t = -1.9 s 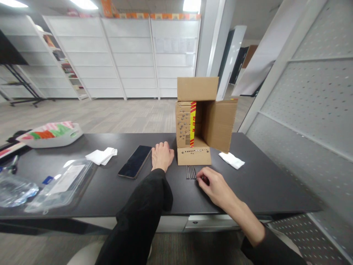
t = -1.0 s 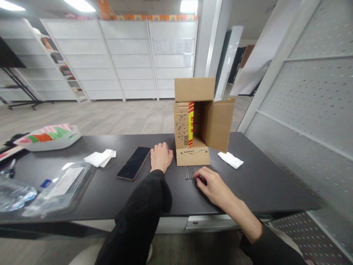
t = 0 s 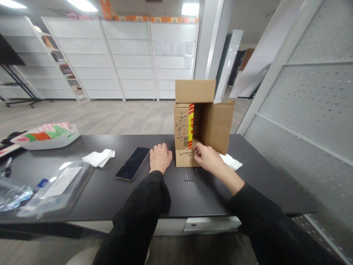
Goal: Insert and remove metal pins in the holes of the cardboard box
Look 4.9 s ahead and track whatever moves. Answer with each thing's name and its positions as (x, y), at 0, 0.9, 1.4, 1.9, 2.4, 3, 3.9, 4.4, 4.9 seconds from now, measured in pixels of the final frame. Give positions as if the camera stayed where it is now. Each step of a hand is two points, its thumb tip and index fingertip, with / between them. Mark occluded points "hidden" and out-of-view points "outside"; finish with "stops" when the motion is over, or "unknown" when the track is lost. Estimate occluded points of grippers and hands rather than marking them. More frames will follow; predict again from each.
thin metal pin: (192, 151) (190, 151) (188, 151) (189, 150) (196, 174) stops
right hand: (198, 155)/(195, 152) (192, 152)/(191, 150) (191, 152)/(189, 150) (193, 150)/(192, 149) (203, 175)/(200, 176) (201, 181)/(197, 182) (200, 181)/(195, 183) (202, 178)/(196, 177) (203, 157)/(199, 154)

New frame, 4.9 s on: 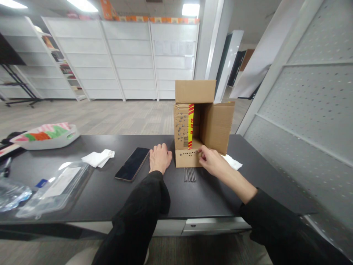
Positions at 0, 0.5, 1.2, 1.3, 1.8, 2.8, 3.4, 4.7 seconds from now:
thin metal pin: (194, 152) (195, 151) (193, 151) (192, 151) (192, 151) (193, 150) (194, 148) (197, 175)
right hand: (202, 158)/(199, 155) (199, 154)/(197, 153) (195, 153)/(194, 149) (195, 153)/(194, 149) (195, 152)/(194, 149) (197, 151)/(195, 149) (199, 149)/(197, 148) (202, 182)/(199, 183)

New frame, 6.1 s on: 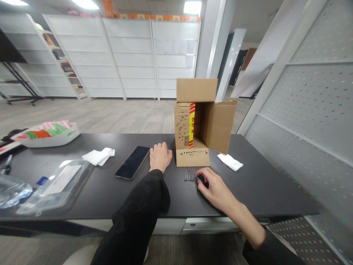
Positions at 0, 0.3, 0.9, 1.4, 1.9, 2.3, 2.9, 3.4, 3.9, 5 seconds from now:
right hand: (201, 181)/(197, 178) (201, 181)/(196, 178) (199, 180)/(192, 173) (199, 180)/(191, 174) (196, 181)/(191, 174) (196, 180)/(191, 175) (200, 165)/(197, 160) (201, 154)/(199, 151) (200, 153)/(199, 152) (199, 151)/(200, 151)

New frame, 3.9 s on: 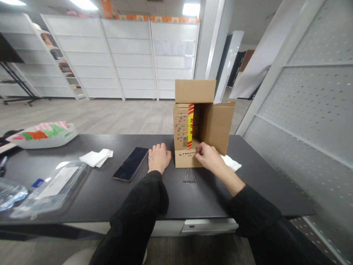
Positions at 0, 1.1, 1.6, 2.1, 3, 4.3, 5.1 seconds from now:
thin metal pin: (196, 152) (194, 152) (194, 152) (196, 150) (196, 176) (196, 176) hidden
right hand: (199, 154)/(198, 153) (198, 152)/(199, 152) (198, 152)/(199, 151) (201, 151)/(201, 151) (203, 180)/(201, 180) (200, 182)/(197, 183) (187, 183)/(183, 178)

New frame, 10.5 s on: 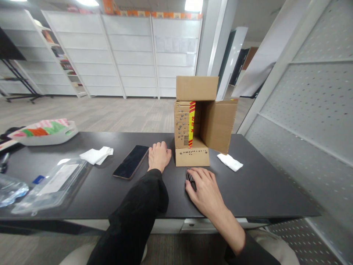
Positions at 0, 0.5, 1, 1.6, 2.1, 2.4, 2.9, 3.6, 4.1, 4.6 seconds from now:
right hand: (190, 181)/(187, 173) (189, 181)/(186, 174) (188, 181)/(186, 174) (192, 182)/(185, 173) (191, 182)/(186, 172) (192, 183)/(186, 169) (192, 182)/(186, 171) (189, 177)/(184, 173) (193, 149)/(189, 152) (189, 148)/(185, 149)

